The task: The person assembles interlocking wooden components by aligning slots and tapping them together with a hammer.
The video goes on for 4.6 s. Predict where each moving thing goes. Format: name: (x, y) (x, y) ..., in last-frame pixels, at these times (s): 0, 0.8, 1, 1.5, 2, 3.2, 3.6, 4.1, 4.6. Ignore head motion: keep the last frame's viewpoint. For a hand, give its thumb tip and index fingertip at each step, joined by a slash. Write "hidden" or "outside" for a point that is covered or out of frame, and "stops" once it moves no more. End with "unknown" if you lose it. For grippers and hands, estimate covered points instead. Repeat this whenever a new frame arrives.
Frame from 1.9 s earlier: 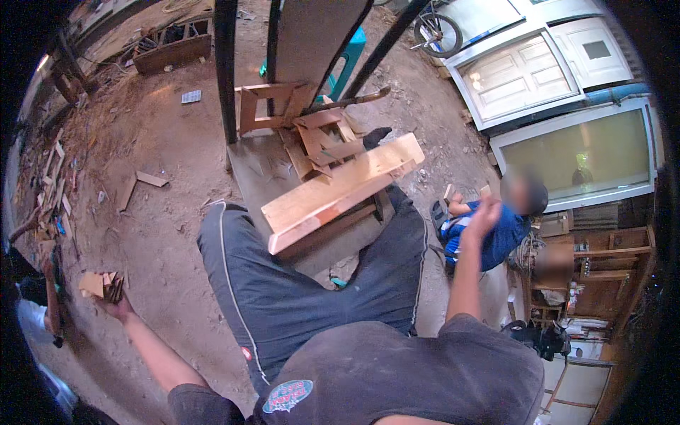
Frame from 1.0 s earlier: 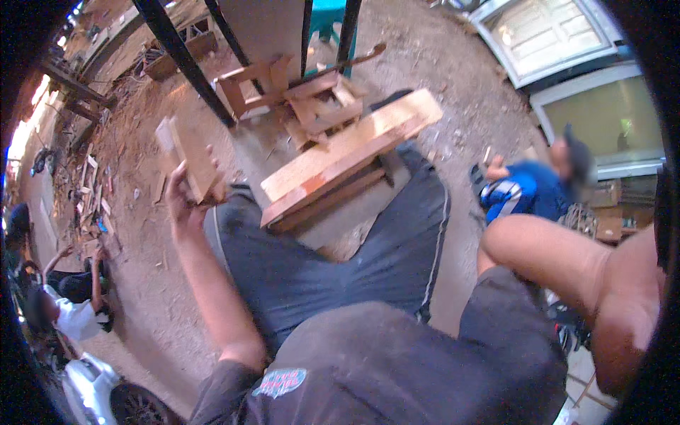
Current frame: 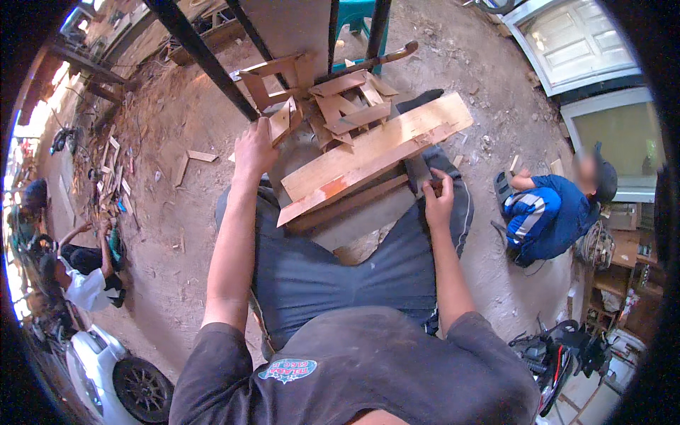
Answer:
reddish wooden plank: (361, 176) (361, 176) (361, 176) (367, 166) (379, 158) (387, 167) stops
left hand: (273, 146)/(266, 126) (288, 137)/(266, 112) (290, 170)/(286, 158) (318, 198)/(308, 182) (322, 199)/(308, 178) (328, 212)/(319, 194) (328, 211)/(319, 193) (323, 211)/(319, 193) (322, 209)/(318, 192)
right hand: (425, 182)/(431, 172) (420, 181)/(426, 170) (431, 179)/(435, 170) (497, 185)/(497, 180) (520, 159)/(517, 156) (439, 133)/(439, 124) (447, 124)/(446, 126) (447, 124)/(448, 125) (473, 117)/(472, 120)

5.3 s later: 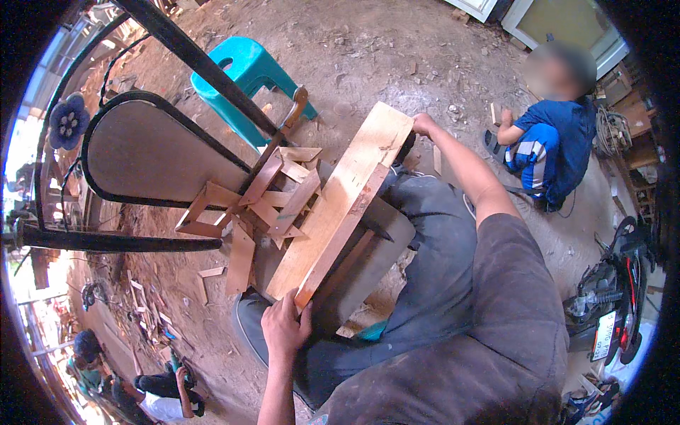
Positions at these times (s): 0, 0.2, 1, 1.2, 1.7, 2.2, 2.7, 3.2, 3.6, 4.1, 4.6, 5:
right hand: (407, 127)/(411, 127) (411, 120)/(414, 121) (413, 134)/(407, 129) (411, 135)/(408, 129) (426, 132)/(428, 132) (475, 60)/(482, 51) (406, 133)/(409, 130) (396, 130)/(395, 127) (406, 123)/(406, 122) (403, 113)/(404, 114) (424, 103)/(424, 107) (440, 127)/(433, 121)

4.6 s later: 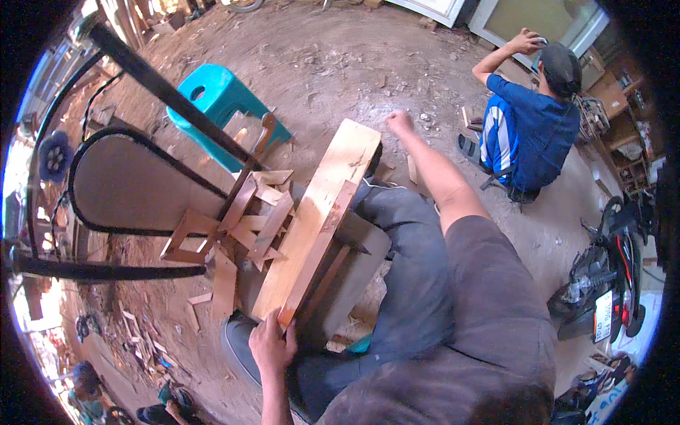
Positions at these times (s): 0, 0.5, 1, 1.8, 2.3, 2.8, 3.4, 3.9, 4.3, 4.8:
reddish wooden plank: (319, 253) (311, 255) (304, 264) (303, 273) (292, 268) (294, 262) (300, 256) (298, 266) (299, 273) (311, 267)
wooden-handled hammer: (328, 277) (328, 277) (328, 277) (328, 277) (328, 277) (321, 283) (325, 275) (323, 324) (327, 396) (388, 371)
left hand: (290, 323)/(278, 311) (292, 316)/(279, 314) (287, 312)/(274, 312) (282, 335)/(266, 324) (263, 323)/(258, 316) (264, 314)/(262, 307) (264, 308)/(264, 300) (261, 314)/(258, 306) (248, 314)/(256, 307) (251, 308)/(260, 301)
right hand: (385, 116)/(385, 120) (393, 138)/(387, 133) unknown

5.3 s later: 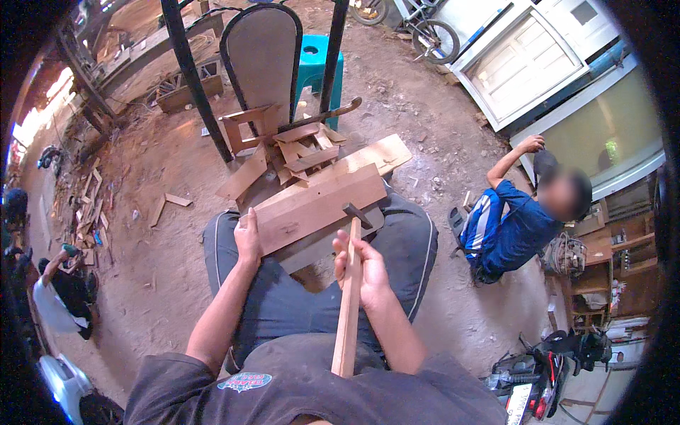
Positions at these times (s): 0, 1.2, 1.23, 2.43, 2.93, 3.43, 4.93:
wooden-handled hammer: (351, 282) (355, 251) (352, 251) (334, 257) (324, 254) (321, 249) (331, 257)
left hand: (250, 208)/(256, 215) (246, 212)/(237, 200) (247, 212)/(236, 197) (333, 260)/(326, 267) (328, 270)/(328, 279) (325, 276)/(315, 271) (326, 269)/(311, 279)
right hand: (354, 237)/(341, 231) (335, 224)/(329, 222) (336, 224)/(330, 223) (325, 231)/(323, 235) (317, 236)/(312, 235) (309, 252)/(310, 241) (315, 241)/(315, 242)

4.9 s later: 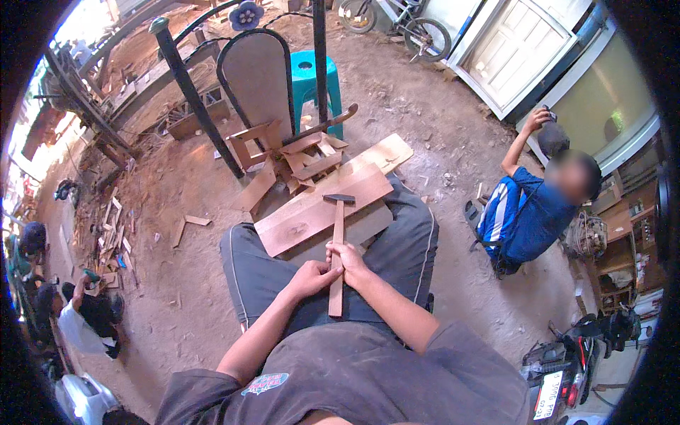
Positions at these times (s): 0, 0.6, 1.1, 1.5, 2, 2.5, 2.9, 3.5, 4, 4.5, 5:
wooden-handled hammer: (338, 252) (341, 247) (351, 241) (360, 230) (352, 247) (343, 238) (336, 222) (339, 212) (329, 209) (307, 202) (314, 208)
left hand: (340, 269)/(327, 281) (322, 252)/(323, 276) (310, 241)/(316, 265) (311, 220)/(318, 234) (335, 240)/(329, 211) (329, 238)/(328, 222) (317, 228)/(318, 212) (312, 223)/(313, 209) (326, 216)/(326, 208) (319, 224)/(315, 221) (319, 226)/(317, 222)
right hand: (328, 244)/(329, 245) (328, 240)/(328, 240) (338, 232)/(327, 231) (348, 223)/(339, 221) (341, 235)/(330, 238) (341, 213)/(324, 229) (321, 233)/(325, 215) (315, 218)/(321, 218) (313, 211)/(322, 206) stops

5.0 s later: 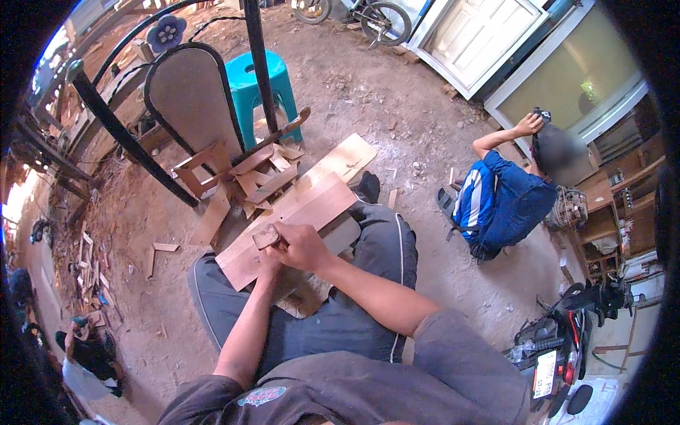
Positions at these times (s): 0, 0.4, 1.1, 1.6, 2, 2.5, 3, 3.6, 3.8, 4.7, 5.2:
wooden-handled hammer: (270, 238) (272, 234) (311, 220) (326, 239) (349, 253) stops
single thin wooden slat: hidden hidden hidden hidden hidden hidden hidden hidden (206, 210) (254, 237) (256, 237)
left hand: (283, 244)/(280, 239) (282, 242)/(280, 230) (219, 267)/(192, 248) unknown
right hand: (267, 246)/(276, 233) (262, 249)/(272, 231) (296, 219)/(307, 219) (340, 248)/(326, 233) (359, 245)/(348, 251) (344, 268)/(347, 231) (347, 263)/(338, 235) stops

